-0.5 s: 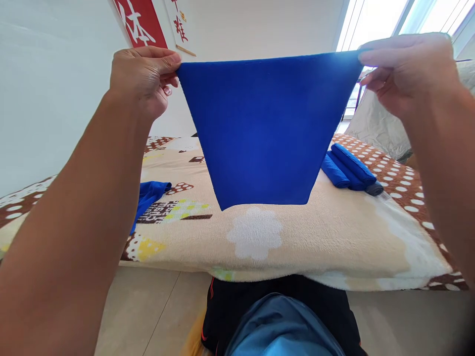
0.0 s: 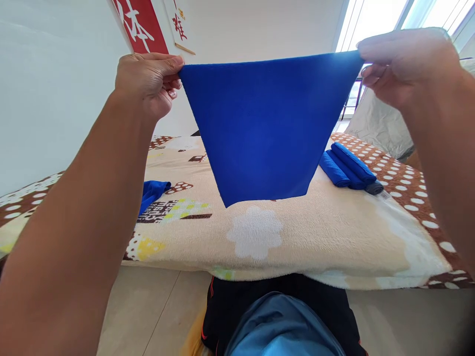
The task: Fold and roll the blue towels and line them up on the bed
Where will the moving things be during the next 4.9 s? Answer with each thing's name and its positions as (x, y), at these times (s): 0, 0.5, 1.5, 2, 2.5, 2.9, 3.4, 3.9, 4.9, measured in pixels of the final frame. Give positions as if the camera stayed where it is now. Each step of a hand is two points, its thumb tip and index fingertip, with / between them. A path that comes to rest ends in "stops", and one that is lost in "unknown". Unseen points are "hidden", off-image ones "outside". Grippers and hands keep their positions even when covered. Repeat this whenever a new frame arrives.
blue towel: (267, 127) (266, 129) (269, 138) (270, 126) (270, 159) (264, 121) (266, 198) (267, 204) (268, 199)
left hand: (184, 64)/(180, 61) (200, 77)/(189, 67) (210, 95)/(198, 88) (188, 85)/(184, 77) (200, 105)/(194, 100) (212, 95)/(197, 96) (220, 227)/(220, 229) (225, 240)/(220, 243) (267, 215)/(266, 204)
right hand: (366, 40)/(368, 60) (340, 59)/(354, 62) (338, 69)/(347, 74) unknown

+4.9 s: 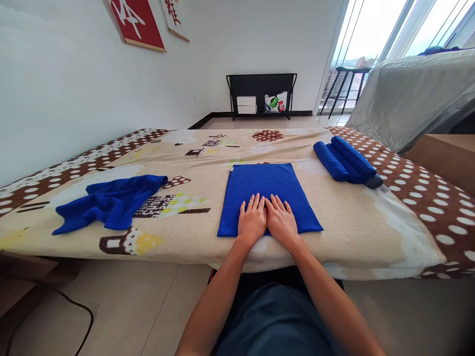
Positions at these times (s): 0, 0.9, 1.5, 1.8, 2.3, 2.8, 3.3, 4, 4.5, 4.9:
blue towel: (266, 193) (267, 193) (267, 193) (267, 194) (267, 196) (267, 197) (264, 203) stops
left hand: (265, 209)/(265, 198) (266, 209)/(265, 198) (265, 211)/(265, 199) (266, 213)/(265, 200) (263, 227)/(258, 209) (252, 226)/(249, 212) (258, 180)/(259, 173) (248, 168)/(244, 164) (245, 172)/(240, 168) (263, 183)/(263, 176)
right hand: (267, 211)/(265, 200) (267, 211)/(265, 200) (269, 213)/(268, 201) (270, 213)/(269, 201) (278, 220)/(281, 205) (283, 223)/(286, 207) (262, 180)/(259, 174) (271, 168)/(273, 163) (277, 171)/(281, 166) (265, 184)/(263, 179)

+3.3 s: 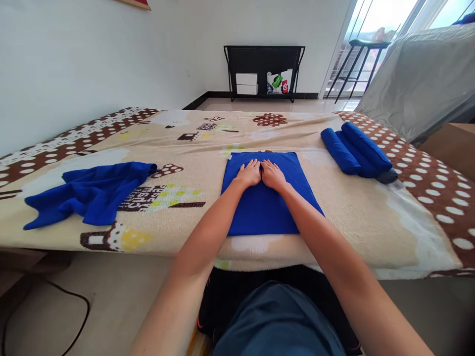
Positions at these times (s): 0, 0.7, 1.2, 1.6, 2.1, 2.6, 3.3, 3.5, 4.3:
left hand: (259, 170)/(260, 162) (248, 157)/(243, 152) (245, 161)/(239, 156) (265, 175)/(264, 167) (266, 203)/(268, 189) (226, 241)/(238, 225) (213, 238)/(224, 232) (212, 241)/(222, 237) (215, 240)/(216, 238)
right hand: (263, 171)/(260, 164) (274, 157)/(276, 152) (281, 161)/(284, 155) (267, 176)/(264, 169) (273, 198)/(268, 188) (319, 239)/(305, 224) (328, 232)/(318, 227) (331, 239)/(320, 233) (330, 234)/(333, 234)

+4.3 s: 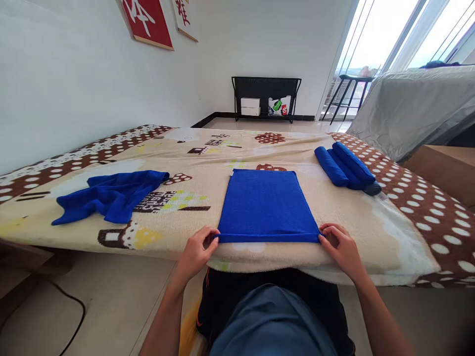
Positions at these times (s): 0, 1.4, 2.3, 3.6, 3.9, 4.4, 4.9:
left hand: (219, 237)/(220, 236) (252, 256)/(266, 240) (222, 245)/(232, 235) (248, 249)/(260, 238) (249, 252)/(262, 240) (260, 249)/(273, 235) (230, 234)/(236, 223)
right hand: (320, 236)/(323, 236) (288, 250)/(291, 233) (308, 251)/(302, 235) (292, 244)/(284, 237) (289, 245)/(281, 235) (278, 248)/(271, 234) (297, 242)/(296, 224)

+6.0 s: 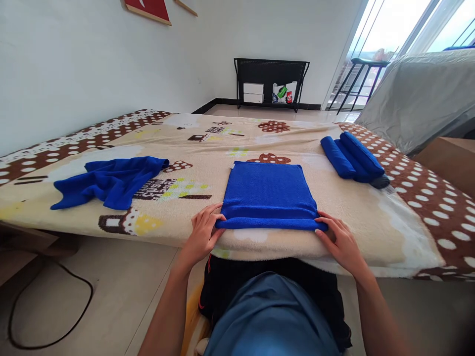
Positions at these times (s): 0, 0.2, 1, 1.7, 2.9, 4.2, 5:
left hand: (224, 227)/(226, 222) (225, 228)/(227, 221) (219, 231)/(222, 233) (257, 236)/(266, 227) (225, 219)/(231, 212) (225, 221)/(229, 211) (235, 219)/(238, 213)
right hand: (318, 232)/(316, 221) (319, 229)/(317, 223) (324, 234)/(321, 233) (291, 233)/(282, 222) (316, 226)/(316, 214) (319, 223)/(317, 217) (304, 223)/(304, 211)

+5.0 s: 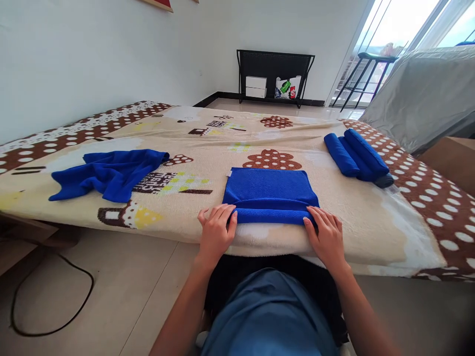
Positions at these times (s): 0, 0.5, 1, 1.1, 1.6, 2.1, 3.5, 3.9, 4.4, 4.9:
left hand: (236, 215)/(239, 209) (272, 220)/(274, 207) (237, 211)/(237, 204) (245, 211)/(246, 204) (252, 207)/(250, 197) (265, 208)/(265, 200) (261, 201)/(258, 192) (255, 197)/(252, 186) (228, 220)/(235, 210) (223, 222)/(231, 210)
right hand: (306, 221)/(306, 209) (277, 220)/(275, 207) (306, 216)/(308, 207) (301, 214)/(302, 207) (295, 209)/(294, 199) (282, 210)/(278, 203) (284, 202)/(284, 198) (290, 195)/(296, 195) (318, 218)/(312, 209) (322, 226)/(315, 213)

